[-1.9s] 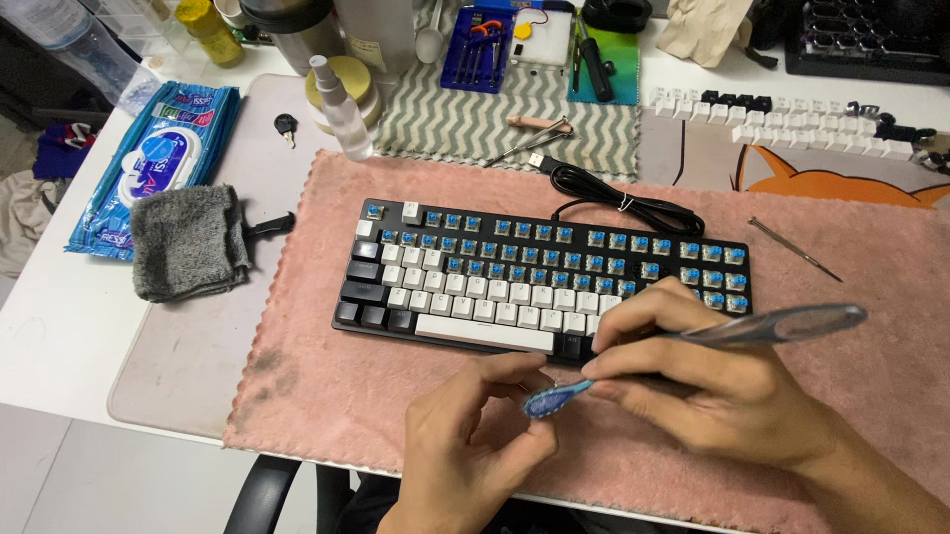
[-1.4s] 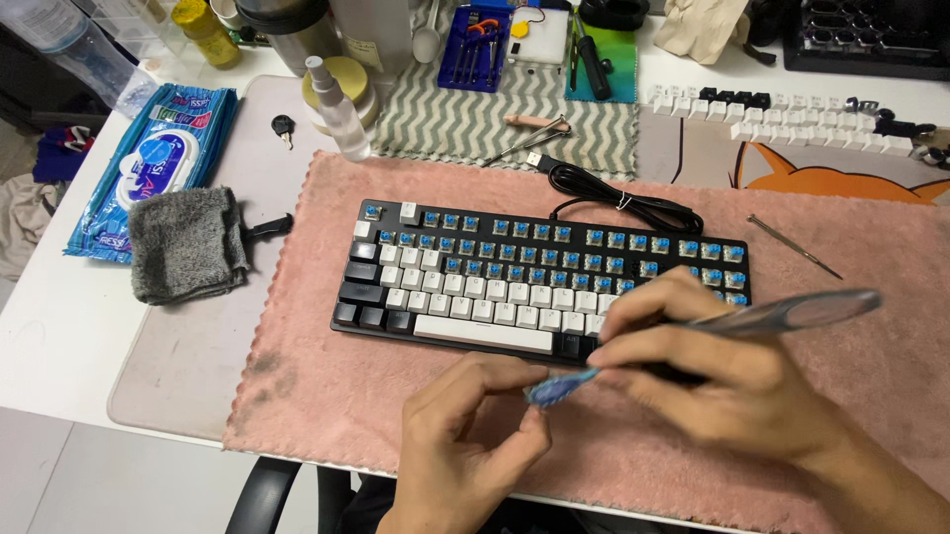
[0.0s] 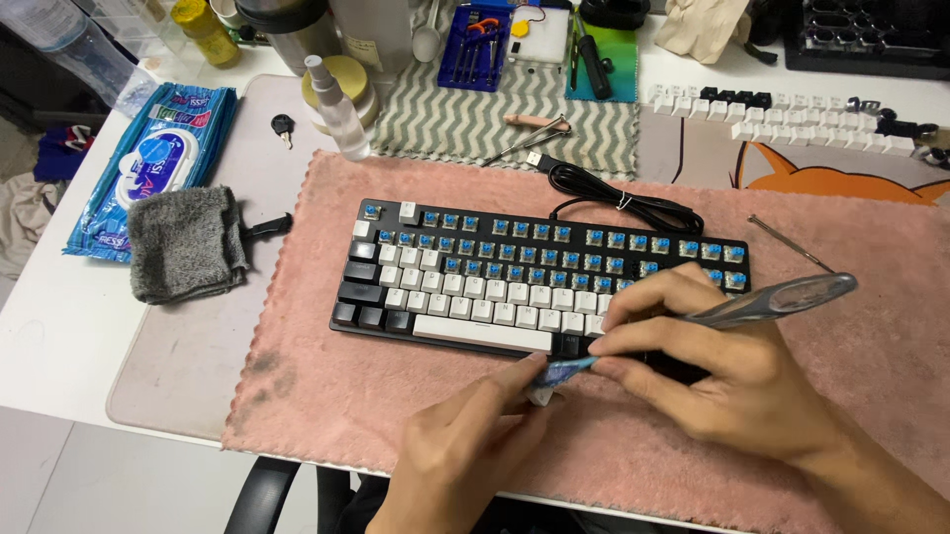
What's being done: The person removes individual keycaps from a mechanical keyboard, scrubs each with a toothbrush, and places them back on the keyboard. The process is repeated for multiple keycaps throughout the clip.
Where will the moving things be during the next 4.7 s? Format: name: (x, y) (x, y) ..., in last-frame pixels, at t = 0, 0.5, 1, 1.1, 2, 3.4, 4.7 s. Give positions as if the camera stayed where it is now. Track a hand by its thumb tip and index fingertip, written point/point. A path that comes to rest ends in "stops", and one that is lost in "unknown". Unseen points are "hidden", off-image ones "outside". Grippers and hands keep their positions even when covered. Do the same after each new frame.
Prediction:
blue and silver toothbrush: (698, 320) (712, 320) (741, 327) (750, 305) (785, 256) (869, 159) (825, 294)
white keycap: (540, 395) (541, 405) (538, 384) (516, 361) (451, 258) (466, 263) (454, 269)
white keycap: (742, 131) (742, 131) (742, 131) (742, 131) (742, 131) (742, 131) (699, 261)
left hand: (548, 411)/(541, 364) (555, 425)/(542, 380) (531, 398)/(542, 372) (512, 379)/(501, 382) (468, 264)/(455, 248) (454, 263)/(449, 270) (569, 402)/(592, 369)
right hand: (602, 364)/(600, 349) (617, 377)/(607, 362) (621, 377)/(614, 351) (635, 344)/(637, 325) (668, 283)/(667, 269) (800, 181)/(810, 164) (721, 286)/(783, 318)

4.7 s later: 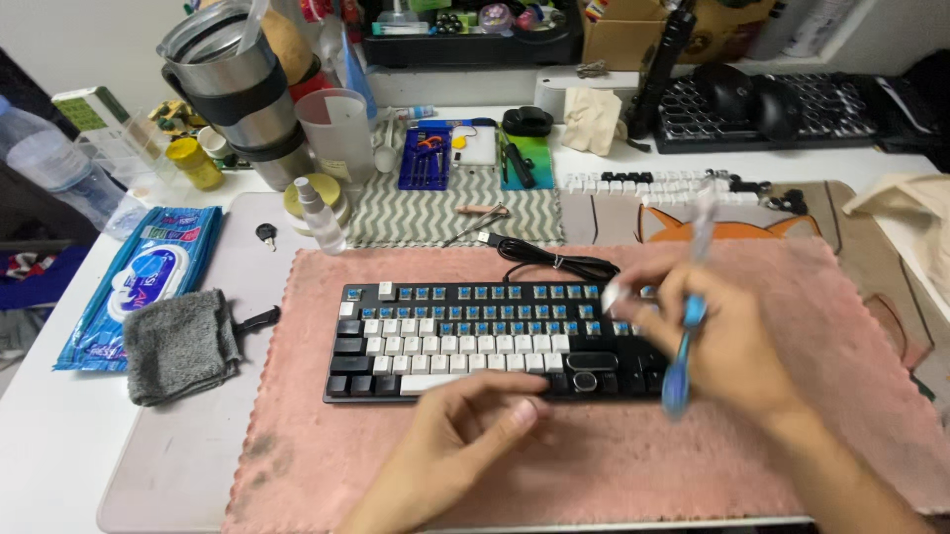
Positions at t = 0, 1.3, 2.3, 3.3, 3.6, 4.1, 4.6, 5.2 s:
blue and silver toothbrush: (693, 304) (737, 471) (703, 457) (712, 446) (713, 445) (722, 455) (713, 474) (714, 466)
white keycap: (612, 297) (594, 482) (578, 447) (551, 437) (560, 446) (567, 450) (559, 442) (559, 442)
left hand: (532, 415)/(547, 389) (604, 513)/(599, 473) (577, 477)/(580, 442) (557, 460)/(555, 433) (559, 466)/(560, 441) (566, 471)/(570, 435) (565, 467)/(570, 415) (561, 462)/(563, 426)
right hand: (628, 311)/(672, 326) (665, 487)/(654, 458) (631, 470)/(623, 440) (645, 461)/(632, 433) (646, 456)/(634, 428) (646, 457)/(636, 436) stops

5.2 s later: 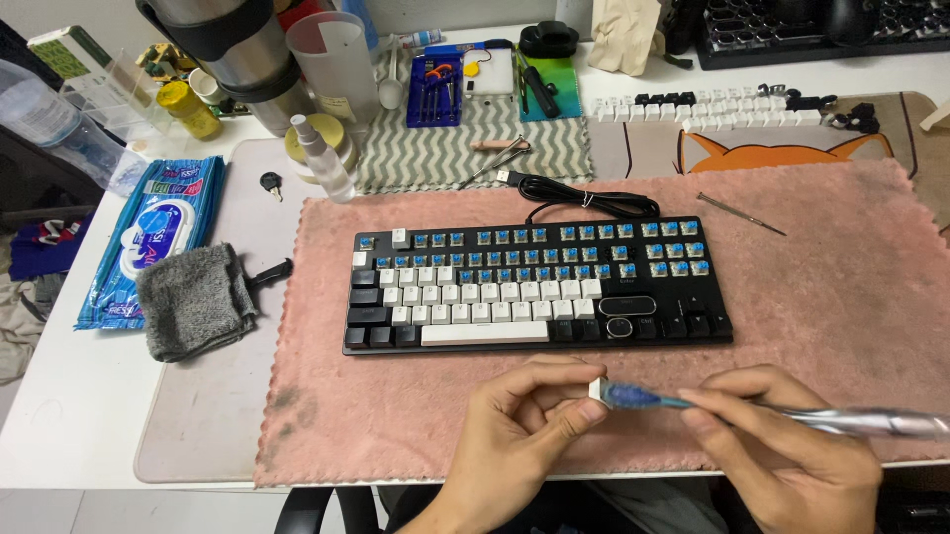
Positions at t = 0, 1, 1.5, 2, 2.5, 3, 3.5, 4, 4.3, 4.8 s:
blue and silver toothbrush: (778, 415) (786, 402) (806, 407) (819, 400) (837, 387) (829, 385) (831, 369) (849, 372) (886, 410) (782, 453)
white keycap: (600, 390) (470, 275) stops
white keycap: (690, 123) (690, 123) (690, 123) (690, 123) (690, 123) (690, 123) (696, 144) (734, 157) (695, 355) hidden
left hand: (601, 411)/(603, 374) (454, 279)/(468, 280) (460, 286)/(459, 247) (480, 261)/(479, 227) (674, 136)/(687, 109) (682, 151)/(684, 125) (684, 153)/(683, 146) (737, 181)/(730, 159) (699, 382)/(678, 316) (605, 468)/(596, 377)
right hand: (690, 410)/(688, 383) (708, 402)/(688, 386) (726, 408)/(707, 392) (742, 397)/(724, 381) (754, 382)/(737, 367) (747, 383)/(736, 365) (747, 360)/(738, 349) (761, 365)/(760, 345) (777, 391)/(778, 374) (673, 453)/(665, 429)

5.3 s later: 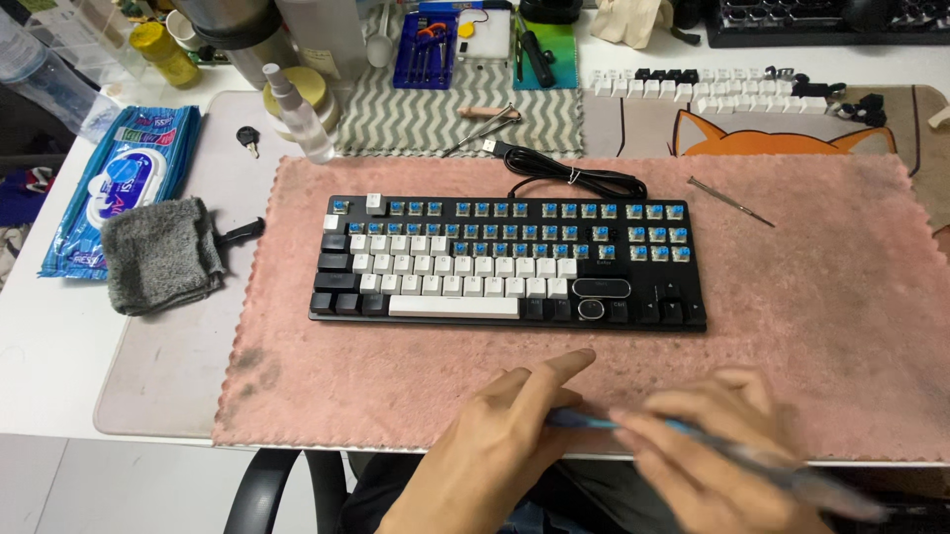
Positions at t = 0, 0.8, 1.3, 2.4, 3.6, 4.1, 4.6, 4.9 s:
blue and silver toothbrush: (720, 448) (755, 437) (767, 443) (787, 419) (760, 416) (779, 427) (767, 436) (760, 407)
white keycap: hidden (595, 410) (579, 418) (597, 375) hidden (586, 393) (574, 405) (447, 309)
left hand: (583, 437)/(589, 356) (614, 452)/(591, 366) (615, 442)/(589, 387) (615, 399)/(591, 348) (558, 406)/(586, 374) (570, 409)/(590, 376) (562, 430)/(570, 393) (445, 338)/(435, 309)
right hand: (619, 438)/(616, 419) (646, 436)/(644, 407) (661, 437)/(657, 413) (691, 405)/(692, 386) (660, 410)/(654, 392) (684, 409)/(683, 394) (659, 425)/(658, 402) (672, 394)/(668, 375)

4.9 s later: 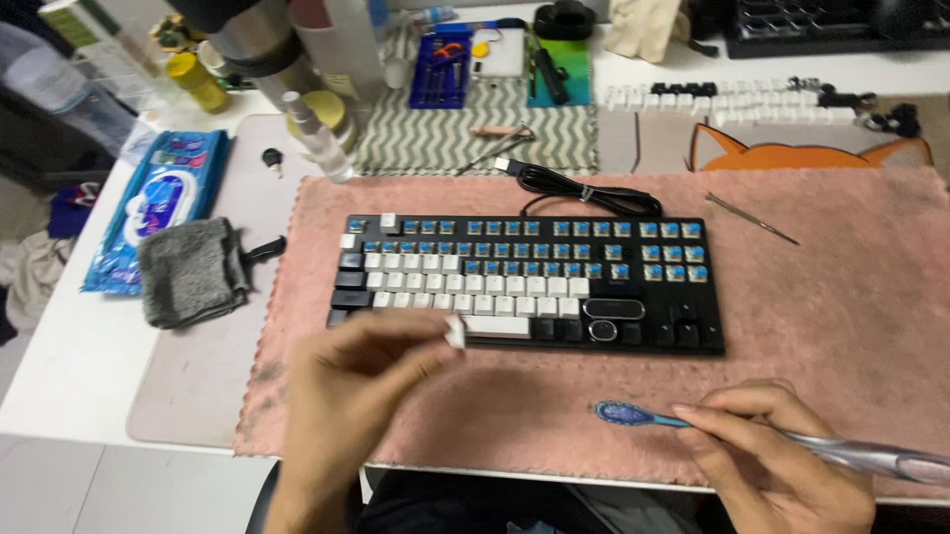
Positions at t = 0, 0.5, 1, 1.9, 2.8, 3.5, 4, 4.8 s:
blue and silver toothbrush: (778, 441) (768, 433) (783, 426) (804, 408) (804, 395) (793, 478) (809, 471) (787, 461)
white keycap: (454, 332) (474, 265) (477, 264) hidden hidden (471, 263) stops
white keycap: (718, 114) (718, 114) (718, 114) (718, 114) (711, 146) (602, 416) (593, 428) (605, 422)
left hand: (455, 358)/(446, 330) (474, 262)/(469, 276) (474, 266)/(481, 264) (601, 154)/(618, 162) (710, 157)/(706, 147) (593, 422)/(631, 424) (588, 433)/(617, 427) (607, 435)/(631, 425)
right hand: (686, 423)/(681, 403) (686, 431)/(664, 400) (691, 424)/(677, 398) (710, 396)/(706, 378) (723, 385)/(717, 370) (721, 471)/(740, 441) (686, 455)/(682, 438) (688, 469)/(682, 434)

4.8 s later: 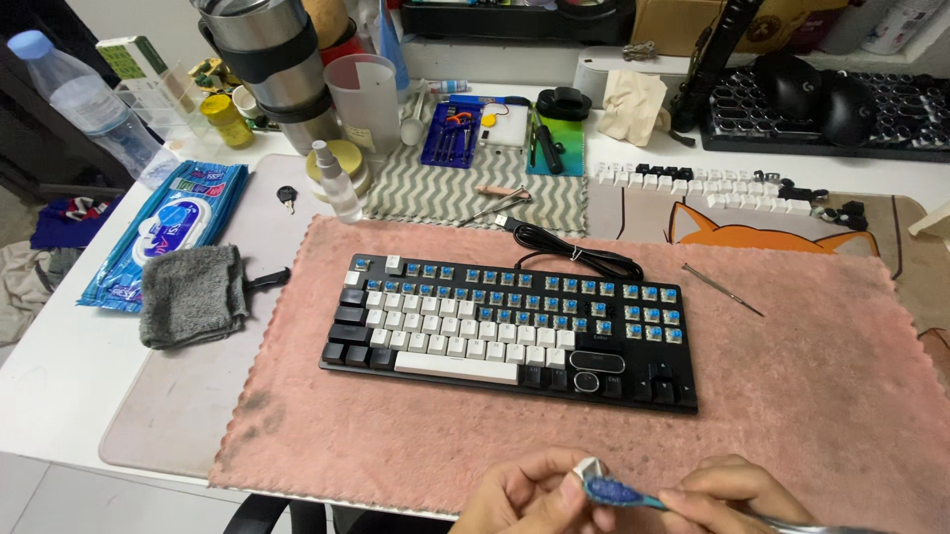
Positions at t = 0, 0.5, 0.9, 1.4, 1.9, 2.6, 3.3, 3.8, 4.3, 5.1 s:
blue and silver toothbrush: (757, 521) (765, 519) (767, 512) (763, 493) (736, 484) (749, 506) (721, 472) (717, 458) (681, 447) (856, 252)
white keycap: (588, 473) (594, 490) (584, 480) (573, 458) (578, 456) (584, 454) (565, 455) (475, 322) (498, 314) hidden
left hand: (590, 486)/(612, 478) (607, 515)/(591, 474) (602, 508)/(582, 439) (561, 467)/(566, 411) (547, 467)/(594, 414) (583, 470)/(585, 432) (545, 473)/(556, 452) (478, 338)/(480, 327) (496, 325)/(502, 316) (501, 359)/(496, 327)
right hand: (666, 525)/(660, 489) (677, 514)/(670, 487) (671, 501)/(660, 481) (664, 484)/(657, 472) (648, 483)/(633, 465) (660, 495)/(650, 469) (657, 478)/(653, 449) (683, 450)/(674, 432) (687, 456)/(672, 432) (767, 265)/(783, 255)

